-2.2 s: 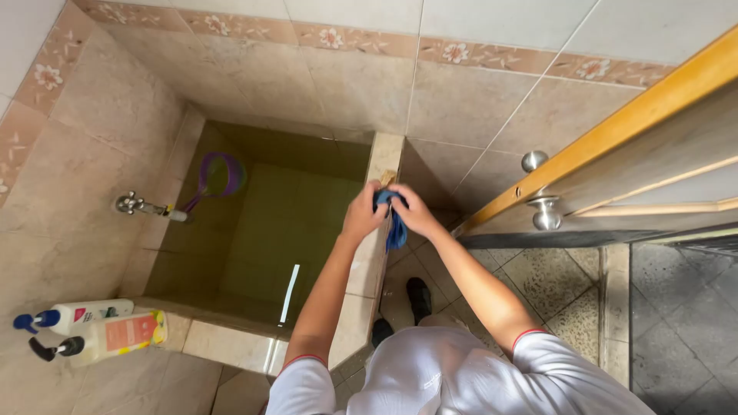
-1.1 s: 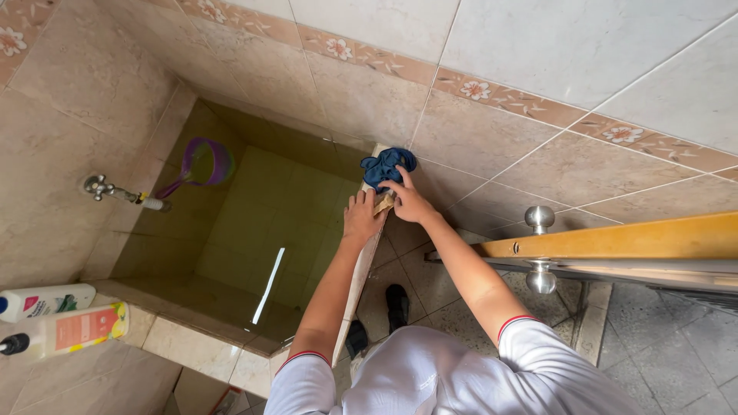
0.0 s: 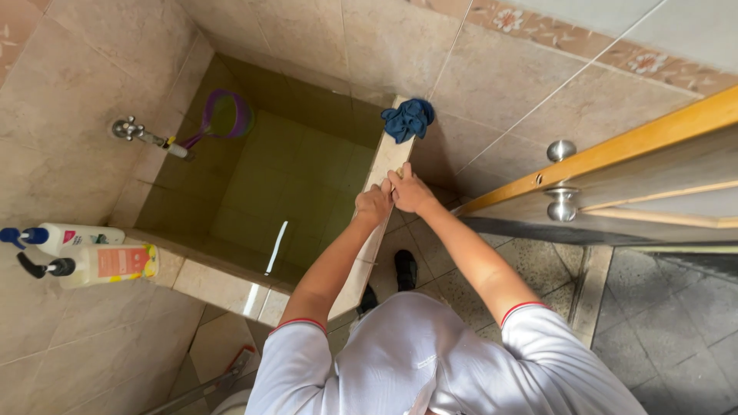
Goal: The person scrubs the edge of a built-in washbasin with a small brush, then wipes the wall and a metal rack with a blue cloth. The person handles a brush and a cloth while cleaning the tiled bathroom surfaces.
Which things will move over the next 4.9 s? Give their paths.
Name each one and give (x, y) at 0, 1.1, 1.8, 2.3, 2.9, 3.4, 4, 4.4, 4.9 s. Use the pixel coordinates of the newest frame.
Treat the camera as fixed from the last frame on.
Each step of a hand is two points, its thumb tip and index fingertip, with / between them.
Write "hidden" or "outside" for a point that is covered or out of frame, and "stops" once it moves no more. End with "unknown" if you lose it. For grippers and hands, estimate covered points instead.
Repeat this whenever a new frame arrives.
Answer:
small wooden scrub brush: (392, 182) (398, 155) (419, 191) (387, 281) (334, 345) (270, 337) (139, 310) (115, 324) (170, 332)
left hand: (391, 196)/(387, 191) (377, 173)/(381, 162) (391, 187)/(384, 194) (371, 260)/(364, 256) (330, 298)/(324, 292) (282, 289)/(278, 282) (204, 275)/(197, 262) (182, 291)/(181, 279) (219, 288)/(223, 272)
right hand: (393, 192)/(389, 178) (396, 169)/(403, 157) (406, 193)/(409, 184) (383, 259)/(385, 247) (339, 302)/(344, 288) (293, 298)/(297, 285) (190, 282)/(201, 272) (180, 287)/(190, 280) (225, 296)/(240, 287)

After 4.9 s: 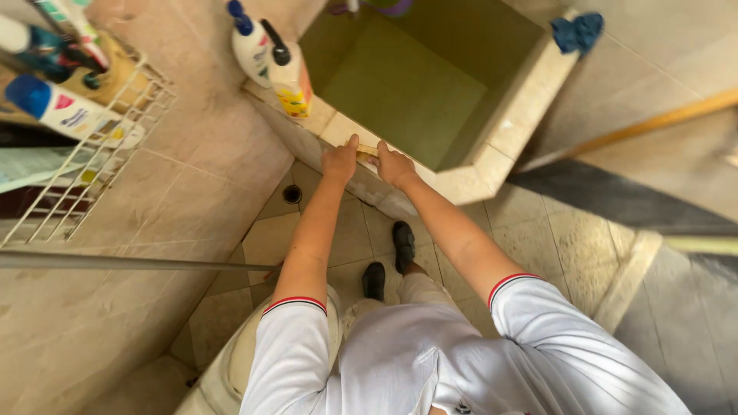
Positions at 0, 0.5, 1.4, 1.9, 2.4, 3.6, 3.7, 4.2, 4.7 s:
small wooden scrub brush: (367, 151) (427, 181) (440, 178) (399, 168) (370, 167) (359, 157) (375, 161) (426, 185) (369, 160)
left hand: (351, 153)/(354, 141) (418, 172)/(412, 173) (420, 180)/(425, 165) (378, 169)/(386, 153) (350, 175)/(356, 152) (342, 161)/(347, 144) (355, 166)/(363, 147) (405, 184)/(410, 181) (353, 163)/(358, 150)
right hand: (368, 160)/(380, 157) (431, 189)/(437, 188) (446, 187)/(453, 186) (403, 176)/(411, 172) (375, 177)/(384, 168) (363, 167)/(373, 162) (376, 170)/(386, 167) (427, 195)/(434, 194) (370, 170)/(380, 164)

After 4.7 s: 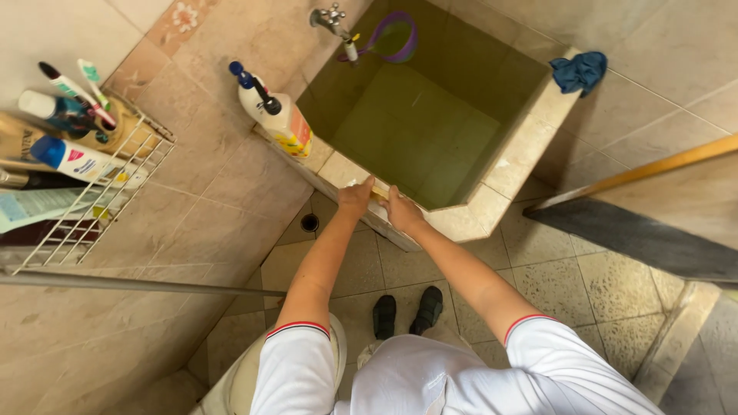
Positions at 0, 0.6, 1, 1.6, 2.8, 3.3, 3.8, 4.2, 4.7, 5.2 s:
small wooden scrub brush: (379, 193) (421, 202) (417, 202) (404, 192) (386, 198) (463, 223) (518, 198) (556, 157) (573, 120) (559, 138)
left hand: (365, 194)/(371, 182) (404, 202)/(406, 196) (400, 202)/(406, 191) (396, 185)/(390, 187) (370, 204)/(375, 187) (445, 230)/(445, 217) (493, 198)/(497, 190) (531, 157)/(531, 154) (547, 121)/(549, 113) (537, 139)/(540, 127)
right hand: (378, 202)/(389, 197) (419, 213)/(429, 210) (416, 212)/(426, 208) (402, 204)/(413, 200) (389, 207)/(398, 202) (471, 230)/(473, 225) (529, 206)/(529, 200) (574, 160)/(574, 156) (595, 118)/(593, 114) (575, 140)/(579, 133)

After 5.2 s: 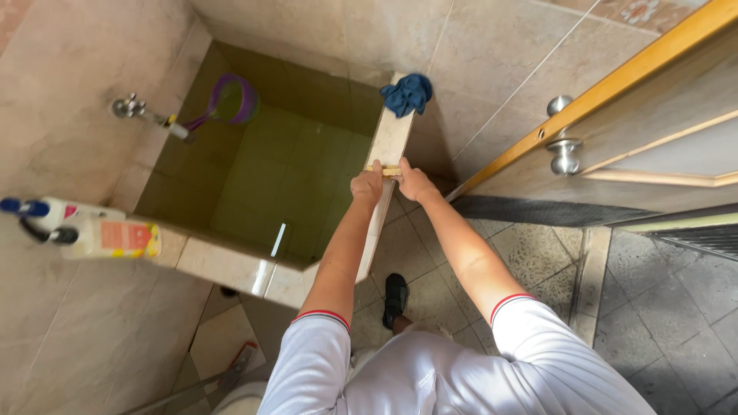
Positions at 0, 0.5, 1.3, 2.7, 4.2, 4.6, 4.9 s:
small wooden scrub brush: (390, 172) (359, 244) (251, 273) (276, 252) (405, 124) (404, 123) (397, 164)
left hand: (377, 175)/(378, 161) (348, 249)/(346, 242) (246, 278)/(246, 259) (264, 257)/(269, 239) (388, 127)/(391, 121) (389, 127)/(392, 118) (383, 168)/(385, 156)
right hand: (395, 177)/(398, 168) (361, 256)/(368, 246) (250, 287)/(255, 280) (271, 267)/(281, 260) (407, 124)/(413, 124) (408, 124)/(412, 120) (401, 171)/(407, 163)

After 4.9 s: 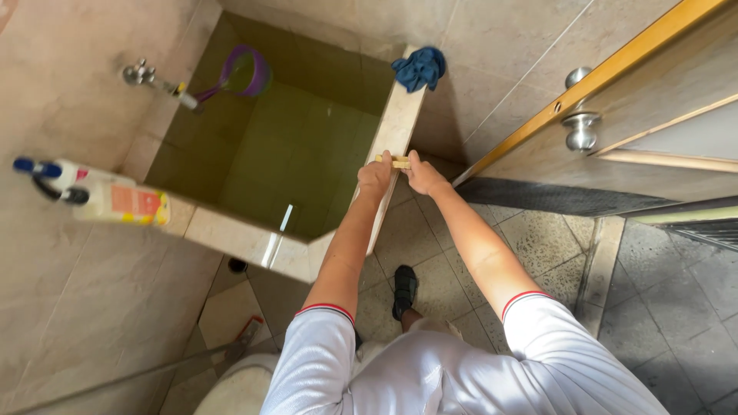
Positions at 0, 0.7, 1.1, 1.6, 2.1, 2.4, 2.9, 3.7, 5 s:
small wooden scrub brush: (399, 161) (345, 240) (294, 249) (219, 213) (213, 219) (241, 240) (296, 259) (393, 190) (402, 173)
left hand: (384, 165)/(387, 152) (330, 249)/(329, 228) (282, 260)/(282, 241) (212, 221)/(214, 212) (206, 224)/(208, 216) (232, 245)/(234, 228) (283, 265)/(288, 243) (377, 191)/(380, 184) (387, 178)/(389, 165)
right hand: (403, 170)/(409, 161) (352, 251)/(354, 242) (303, 257)/(303, 250) (223, 217)/(226, 212) (212, 228)/(221, 218) (235, 254)/(246, 246) (293, 274)/(304, 267) (393, 203)/(401, 197) (406, 180)/(412, 172)

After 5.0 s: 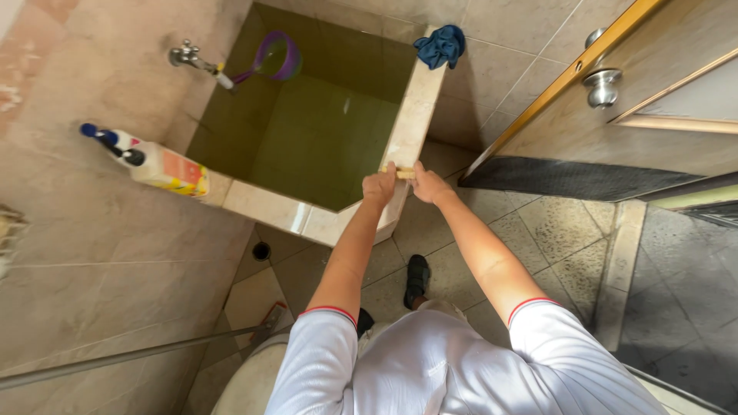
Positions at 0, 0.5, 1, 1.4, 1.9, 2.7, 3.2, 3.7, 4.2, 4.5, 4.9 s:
small wooden scrub brush: (404, 173) (347, 221) (276, 226) (220, 190) (235, 187) (350, 210) (401, 155) (431, 97) (427, 99) (410, 144) (358, 197)
left hand: (388, 179)/(391, 165) (332, 231)/(332, 209) (272, 236)/(265, 216) (218, 199)/(210, 189) (225, 186)/(230, 190) (335, 215)/(339, 208) (385, 154)/(389, 150) (418, 93)/(419, 95) (412, 100)/(416, 95) (398, 145)/(399, 140) (345, 206)/(346, 195)
right hand: (407, 181)/(413, 172) (353, 232)/(356, 222) (278, 237)/(281, 228) (228, 195)/(228, 187) (232, 195)/(242, 186) (347, 219)/(357, 214) (400, 162)/(406, 155) (431, 102)/(438, 99) (429, 104)/(436, 100) (412, 151)/(420, 144) (362, 206)/(368, 198)

